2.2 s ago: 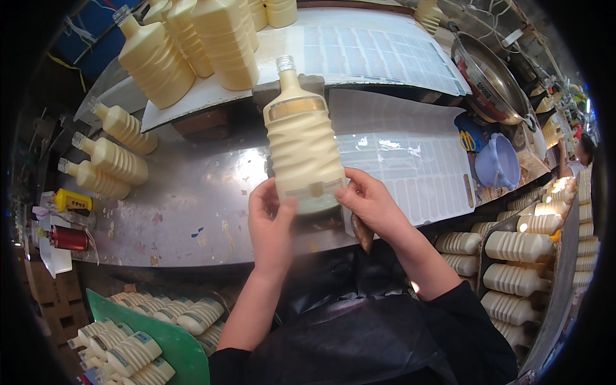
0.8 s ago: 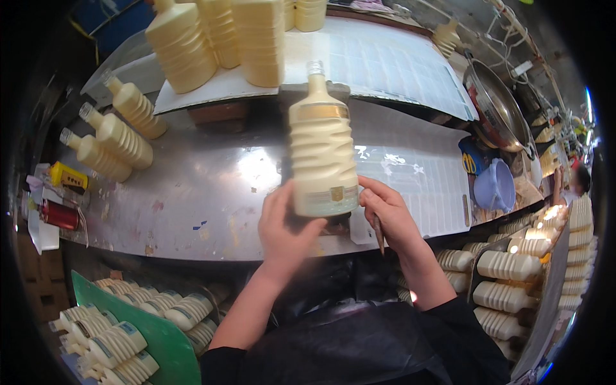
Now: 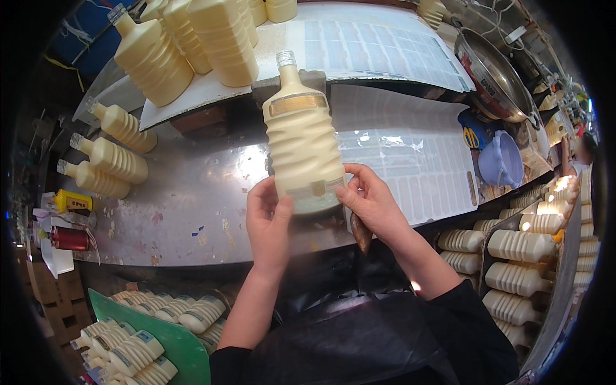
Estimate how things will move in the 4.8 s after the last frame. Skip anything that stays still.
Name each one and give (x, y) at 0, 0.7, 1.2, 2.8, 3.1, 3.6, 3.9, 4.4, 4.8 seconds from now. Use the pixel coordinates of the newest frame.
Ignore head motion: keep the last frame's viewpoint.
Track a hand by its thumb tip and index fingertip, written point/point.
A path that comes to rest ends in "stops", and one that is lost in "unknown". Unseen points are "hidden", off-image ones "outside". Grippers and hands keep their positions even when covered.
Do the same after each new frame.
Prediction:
flat brown scraper: (361, 232) (368, 231) (365, 247) (361, 232) (361, 232) (362, 232) (358, 236) (360, 234) (364, 227)
left hand: (288, 197)/(276, 178) (300, 209)/(269, 177) (292, 207)/(269, 178) (295, 197)/(276, 178) (295, 197)/(275, 180) (295, 197)/(276, 180) (297, 192)/(277, 179) (300, 193)/(277, 179) (287, 191)/(276, 178)
right hand: (335, 190)/(338, 170) (351, 190)/(335, 175) (349, 195)/(331, 175) (332, 188)/(342, 170) (331, 190)/(342, 171) (332, 189)/(343, 171) (329, 193)/(343, 171) (331, 191)/(343, 172) (347, 178)/(349, 167)

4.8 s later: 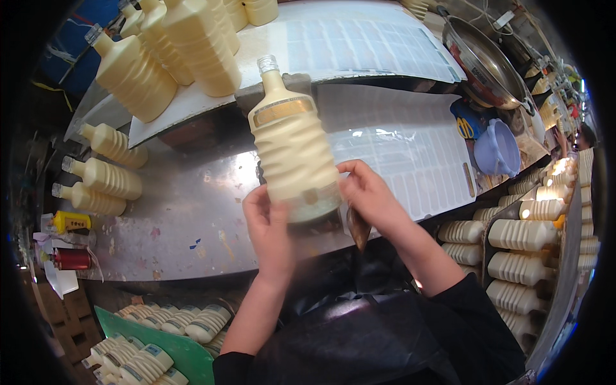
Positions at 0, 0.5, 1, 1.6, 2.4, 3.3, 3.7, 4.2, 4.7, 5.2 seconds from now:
flat brown scraper: (359, 229) (333, 211) (352, 196) (336, 202) (308, 213) (331, 218) (353, 205) (351, 202) (350, 175) (341, 186)
left hand: (278, 200)/(266, 186) (284, 198)/(267, 187) (307, 218)/(265, 187) (319, 209)/(283, 183) (318, 213)/(285, 183) (290, 203)/(264, 182) (283, 200)/(258, 181) (280, 199)/(260, 178) (281, 201)/(264, 182) (278, 198)/(270, 182)
right hand: (338, 181)/(340, 169) (339, 203)/(346, 184) (357, 188)/(358, 173) (328, 248)/(311, 234) (326, 246)/(305, 229) (340, 208)/(342, 193) (357, 192)/(360, 182) (356, 187)/(359, 176) (347, 182)/(356, 171) (320, 246)/(299, 233)

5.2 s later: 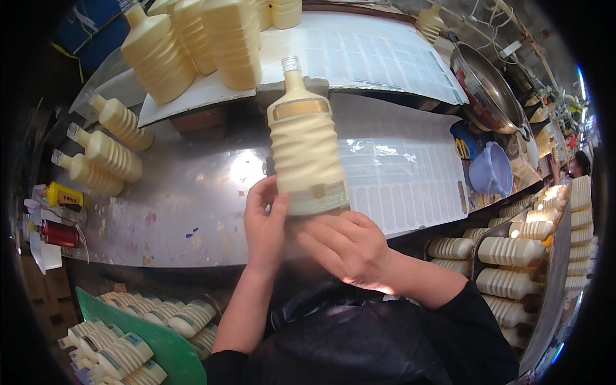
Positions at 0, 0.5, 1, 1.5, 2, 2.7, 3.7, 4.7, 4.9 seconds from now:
flat brown scraper: (346, 188) (337, 197) (327, 207) (328, 218) (359, 171) (341, 129) (327, 104) (327, 124) (323, 117)
left hand: (282, 195)/(275, 179) (256, 195)/(275, 181) (300, 192)/(268, 166) (288, 189)/(263, 168) (259, 174)/(251, 155) (259, 126)/(265, 128) (310, 216)/(306, 183) (309, 220)/(291, 187) (313, 218)/(293, 185)
right hand: (323, 243)/(305, 228) (286, 243)/(282, 240) (334, 197)/(342, 183) (334, 204)/(338, 188) (366, 160)/(368, 149) (346, 115)/(349, 108) (325, 101)/(326, 92) (333, 106)/(334, 101) (331, 100)/(332, 92)

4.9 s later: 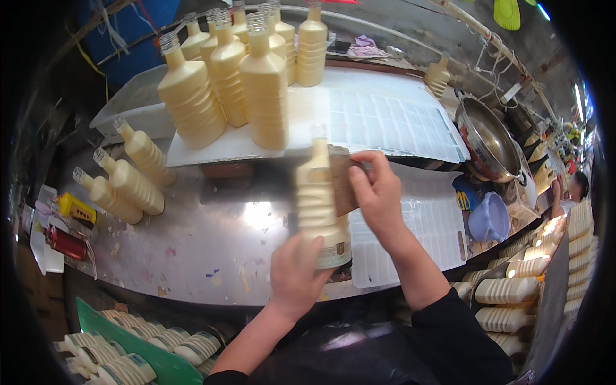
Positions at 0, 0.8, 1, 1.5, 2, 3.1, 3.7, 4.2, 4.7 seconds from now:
cream ribbed bottle with gold label: (321, 207) (330, 209) (322, 211) (319, 239) outside hidden hidden hidden hidden
flat brown scraper: (345, 183) (351, 161) (351, 156) (378, 148) (342, 141) (348, 155) (384, 192) (386, 221) hidden
plain cream ribbed bottle: (266, 96) (266, 96) (266, 96) (266, 96) (266, 96) (266, 96) (266, 96) (258, 87) (303, 206)
left hand: (328, 268)/(314, 240) (309, 172)/(305, 148) (322, 147)/(314, 131) (308, 165)/(290, 155) outside unknown
right hand: (353, 168)/(354, 160) (359, 150)/(362, 141) (361, 144)/(361, 137) (388, 138)/(385, 128) (356, 128)/(348, 117) (354, 142)/(349, 136) (390, 189)/(386, 169) (384, 204)/(374, 195) (323, 232)/(330, 200)

